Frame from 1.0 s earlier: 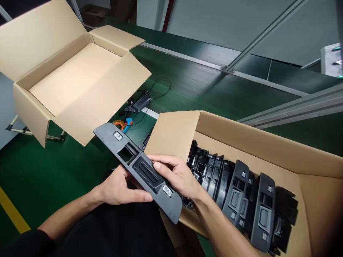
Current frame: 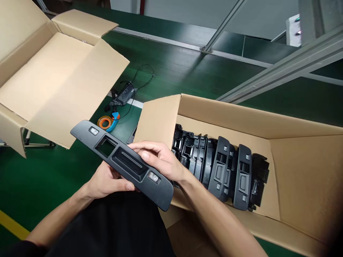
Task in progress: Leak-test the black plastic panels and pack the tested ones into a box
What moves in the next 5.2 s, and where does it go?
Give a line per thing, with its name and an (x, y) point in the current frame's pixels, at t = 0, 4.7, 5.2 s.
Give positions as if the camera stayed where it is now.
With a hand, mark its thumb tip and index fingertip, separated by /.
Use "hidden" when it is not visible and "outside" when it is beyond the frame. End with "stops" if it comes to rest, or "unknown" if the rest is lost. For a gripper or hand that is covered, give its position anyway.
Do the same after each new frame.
black plastic panel: (122, 161) outside outside
right hand: (139, 154)/(124, 148) outside outside

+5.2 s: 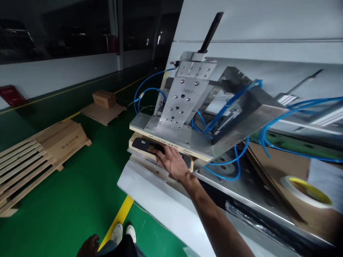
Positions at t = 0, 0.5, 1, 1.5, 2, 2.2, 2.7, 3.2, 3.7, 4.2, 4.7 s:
black plastic panel: (160, 152) (148, 226) outside outside outside outside outside outside outside outside outside
right hand: (156, 156)/(151, 150) (153, 246)/(152, 226) outside outside outside outside outside outside outside outside outside

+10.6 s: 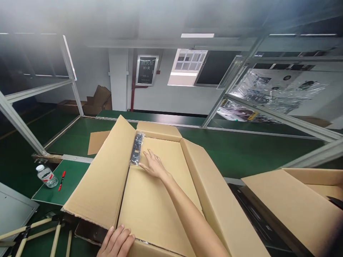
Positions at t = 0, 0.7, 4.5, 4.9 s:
left hand: (133, 253)/(132, 233) (124, 251)/(129, 234) outside unknown
right hand: (138, 164)/(142, 152) (144, 253)/(153, 240) unknown

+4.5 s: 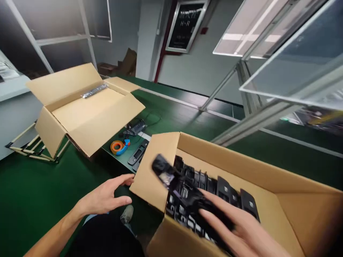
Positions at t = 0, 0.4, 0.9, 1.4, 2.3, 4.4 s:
black plastic panel: hidden (104, 208) (29, 197) outside outside outside
left hand: (129, 198)/(134, 177) (76, 227)/(93, 187) outside/(21, 181) outside outside outside

